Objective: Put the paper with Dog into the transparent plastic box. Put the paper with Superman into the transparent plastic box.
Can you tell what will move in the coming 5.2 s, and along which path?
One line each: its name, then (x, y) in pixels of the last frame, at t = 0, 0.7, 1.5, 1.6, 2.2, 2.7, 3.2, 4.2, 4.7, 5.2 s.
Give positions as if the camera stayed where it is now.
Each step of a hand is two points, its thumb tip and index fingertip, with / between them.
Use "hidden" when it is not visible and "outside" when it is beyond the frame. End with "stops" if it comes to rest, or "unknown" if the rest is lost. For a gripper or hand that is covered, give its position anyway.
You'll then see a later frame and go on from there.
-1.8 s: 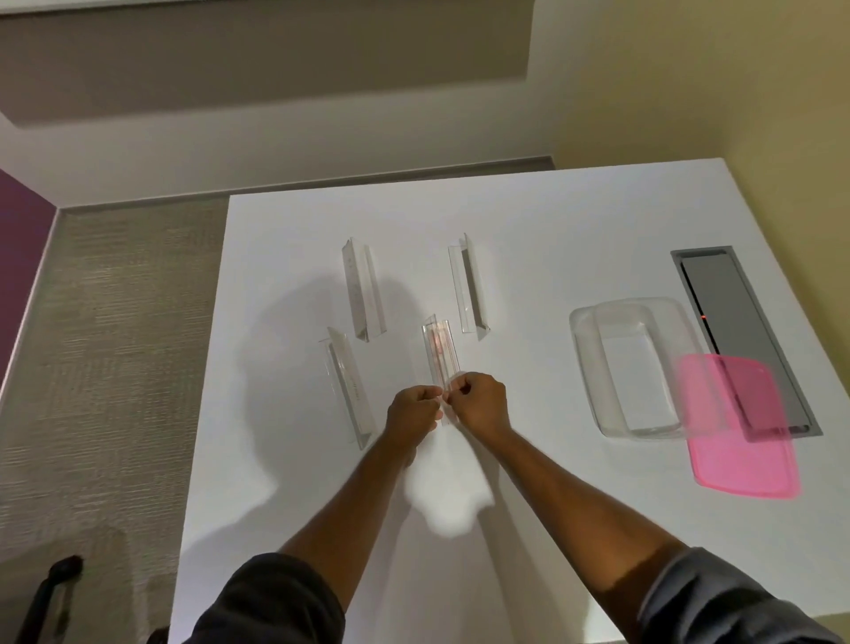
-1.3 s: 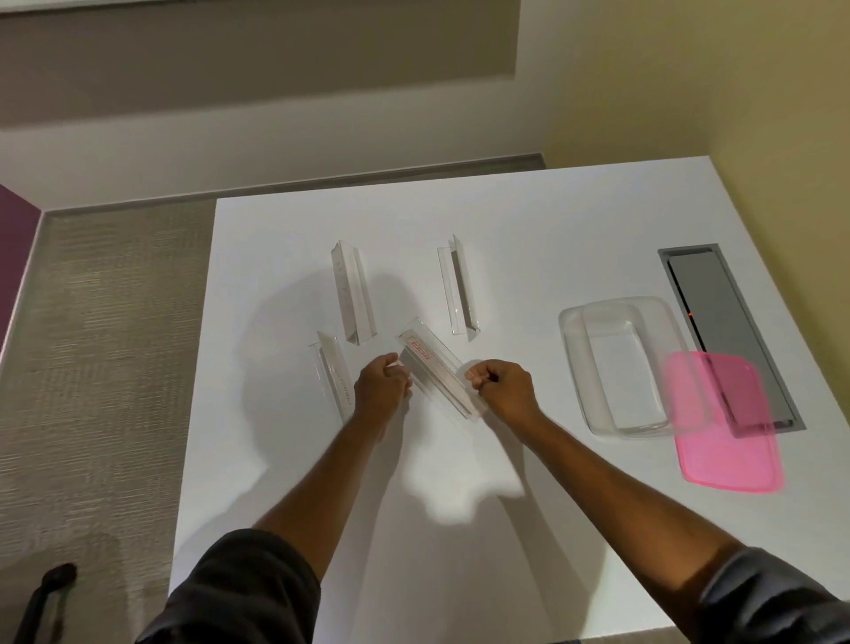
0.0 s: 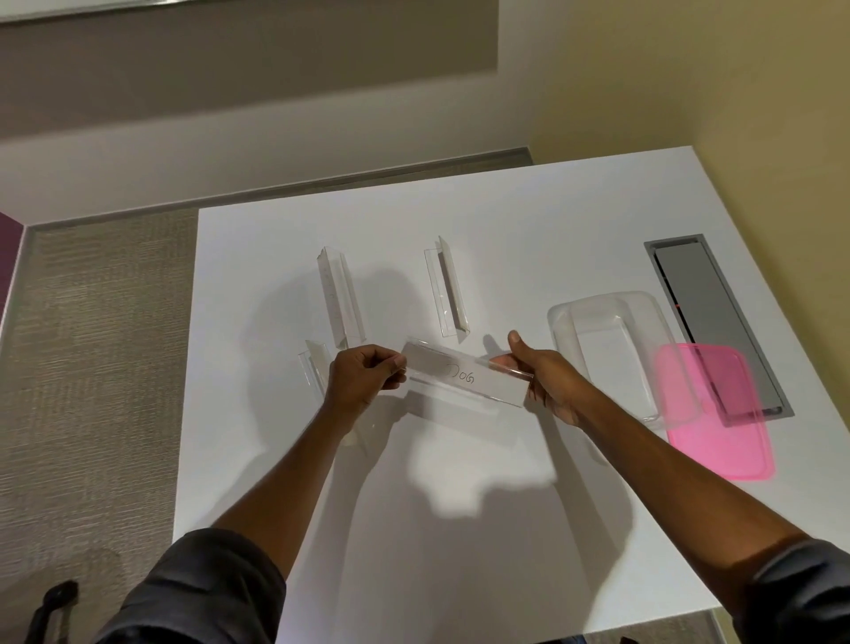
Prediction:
clear name card labeled Dog: (466, 374) (516, 374) (616, 357) (612, 359) (591, 374) (587, 376) (581, 366) stops
left hand: (400, 361)/(398, 363) (454, 339)/(454, 340) (597, 301)/(602, 297) (593, 302)/(604, 297) (578, 322)/(579, 325) (587, 325)/(580, 321) (582, 296)/(574, 301) (465, 313)/(465, 319) (451, 319)/(454, 319) (461, 326)/(454, 321)
right hand: (510, 336)/(491, 368) (550, 398)/(550, 389) (632, 393)/(639, 376) (625, 390)/(634, 376) (596, 403)/(616, 391) (590, 396)/(612, 384) (609, 348)/(619, 342) (473, 333)/(492, 332) (468, 332)/(486, 335) (476, 323)/(475, 324)

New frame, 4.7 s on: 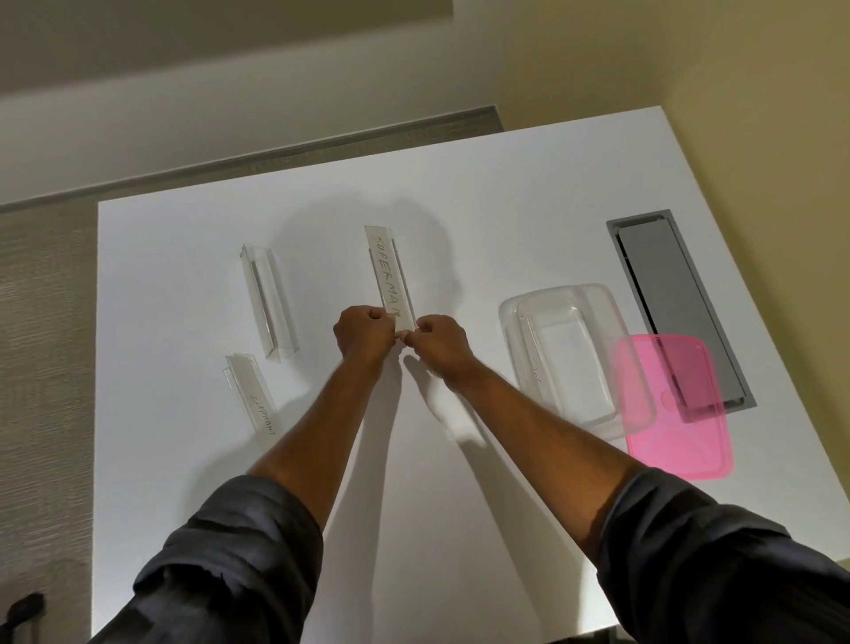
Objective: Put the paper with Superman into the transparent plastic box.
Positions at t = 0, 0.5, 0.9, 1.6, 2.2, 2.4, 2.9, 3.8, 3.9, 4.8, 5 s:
clear name card labeled Superman: (389, 280) (391, 278) (393, 314) (463, 350) (565, 365) (578, 359) (571, 365) (562, 357) (564, 359) (566, 366) (566, 366)
left hand: (391, 323)/(392, 323) (399, 333)/(393, 326) (377, 321)/(377, 324) (403, 326)/(406, 328) (528, 310)/(531, 316) (552, 309)/(545, 309) (542, 329)/(535, 316) (531, 323)/(530, 313) (521, 323)/(521, 313) (253, 418)/(251, 419) (256, 424)/(248, 430)
right hand: (408, 338)/(426, 343) (415, 329)/(414, 331) (445, 351)/(444, 339) (515, 404)/(513, 388) (599, 436)/(593, 403) (604, 424)/(621, 415) (605, 400)/(614, 396) (594, 400)/(595, 398) (592, 399)/(595, 396) (317, 431)/(323, 440) (294, 440)/(301, 450)

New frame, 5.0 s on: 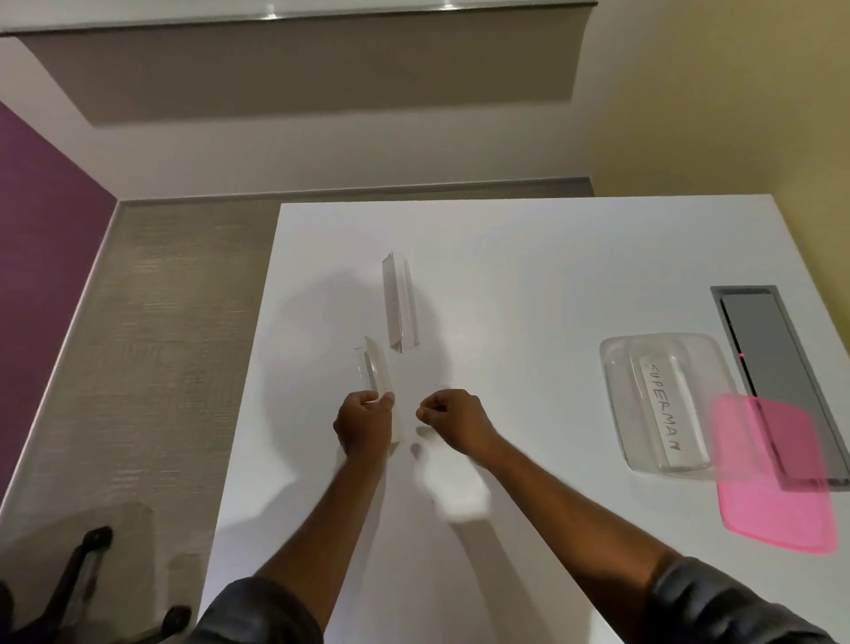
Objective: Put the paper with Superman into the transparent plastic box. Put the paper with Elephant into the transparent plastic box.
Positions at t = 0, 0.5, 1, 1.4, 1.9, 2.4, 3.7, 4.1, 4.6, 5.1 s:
clear name card labeled Elephant: (376, 382) (378, 382) (378, 363) (400, 370) (495, 391) (580, 398) (675, 399) (661, 398) (666, 397) (673, 395)
left hand: (388, 395)/(377, 400) (384, 405)/(380, 405) (376, 393)/(372, 389) (364, 371)/(367, 371) (429, 371)/(433, 369) (525, 370)/(522, 368) (678, 389)/(667, 368) (683, 404)/(668, 382) (687, 418)/(681, 394) (688, 403)/(687, 384)
right hand: (422, 413)/(425, 424) (397, 422)/(407, 422) (374, 413)/(388, 398) (422, 420)/(432, 394) (539, 442)/(538, 405) (627, 458)/(631, 421) (697, 436)/(715, 436) (690, 435)/(702, 432) (689, 431)/(693, 436) (696, 420)/(712, 419)

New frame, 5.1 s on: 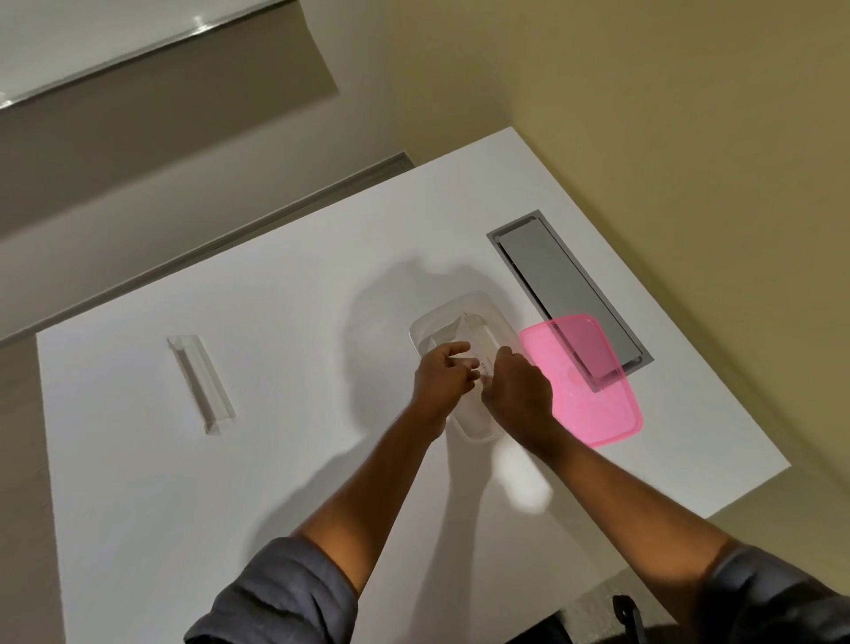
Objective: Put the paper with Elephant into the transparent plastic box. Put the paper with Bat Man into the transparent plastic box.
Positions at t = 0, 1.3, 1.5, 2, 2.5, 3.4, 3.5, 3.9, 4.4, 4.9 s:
clear name card labeled Bat Man: (201, 384) (201, 384) (195, 383) (204, 381) (202, 415) (235, 442) (238, 441) (279, 423) (375, 383) (463, 372)
left hand: (468, 368)/(466, 348) (200, 464)/(209, 440) (189, 461)/(196, 442) (176, 457)/(180, 445) (158, 455)/(159, 445) (156, 469)/(160, 456) (157, 469)/(163, 453) (191, 442)/(206, 418) (289, 366)/(311, 337) (403, 324)/(423, 306)
right hand: (486, 377)/(498, 370) (208, 441)/(218, 446) (184, 432)/(209, 420) (195, 427)/(220, 405) (232, 431)/(236, 425) (284, 427)/(273, 430) (291, 427)/(280, 427) (342, 424)/(328, 419) (421, 420)/(424, 397) (497, 419)/(507, 401)

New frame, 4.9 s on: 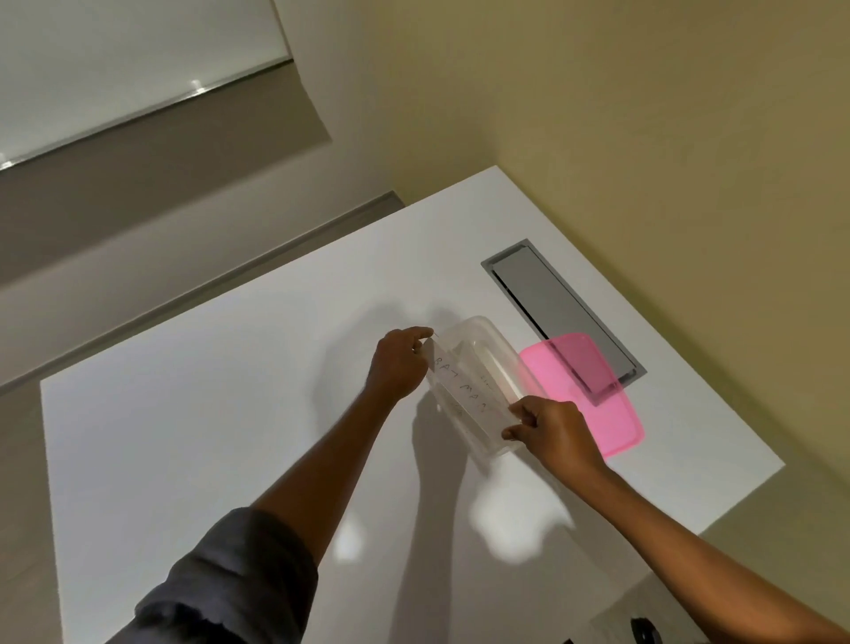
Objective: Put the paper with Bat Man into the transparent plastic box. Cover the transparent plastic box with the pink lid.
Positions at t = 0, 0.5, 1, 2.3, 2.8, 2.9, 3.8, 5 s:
pink plastic lid: (583, 394) (583, 394) (583, 394) (583, 394) (583, 394) (574, 397) (588, 349) (493, 375)
left hand: (412, 349)/(428, 332) (430, 358)/(435, 346) (435, 364)/(432, 361) (557, 386)/(566, 376) (607, 428)/(594, 410) (606, 431)/(591, 412) (618, 330)/(604, 354) (475, 398)/(458, 393)
right hand: (507, 435)/(515, 418) (503, 434)/(512, 419) (499, 433)/(508, 421) (613, 396)/(612, 408) (640, 423)/(643, 420) (643, 429)/(643, 431) (663, 376)/(655, 365) (549, 380)/(545, 367)

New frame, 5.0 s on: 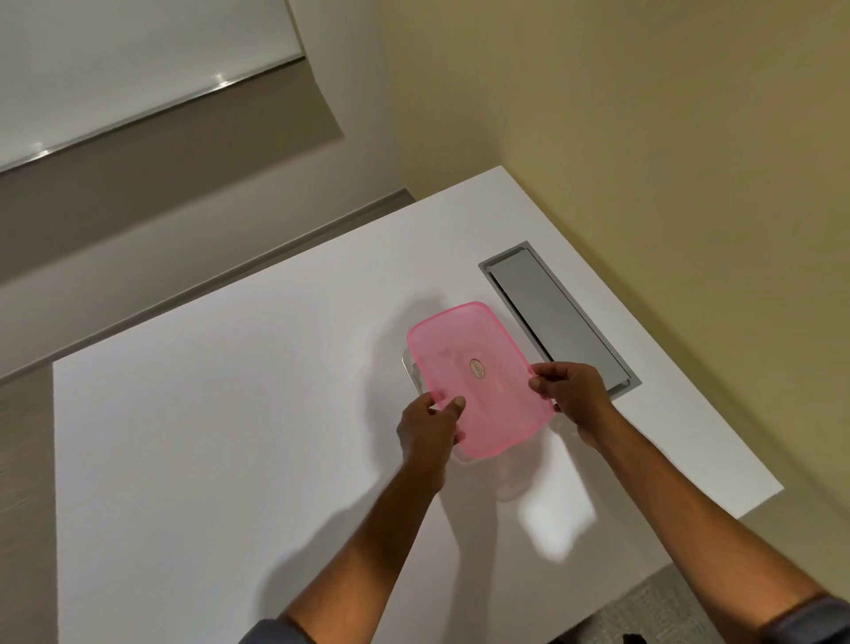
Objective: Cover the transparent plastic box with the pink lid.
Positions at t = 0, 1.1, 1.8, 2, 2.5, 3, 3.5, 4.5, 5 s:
pink plastic lid: (479, 378) (468, 391) stops
left hand: (455, 401)/(441, 396) (442, 421)/(427, 421) (443, 423)/(433, 430) (442, 423)/(432, 430) (432, 407)/(427, 418) (399, 323)/(399, 347) (392, 328)/(402, 350) (390, 331)/(401, 350) (426, 404)/(434, 431)
right hand: (533, 387)/(531, 374) (519, 395)/(523, 388) (527, 410)/(532, 418) (528, 411)/(533, 416) (528, 409)/(540, 424) (494, 351)/(507, 364) (476, 328)/(489, 339) (453, 298)/(472, 319) (504, 362)/(525, 394)

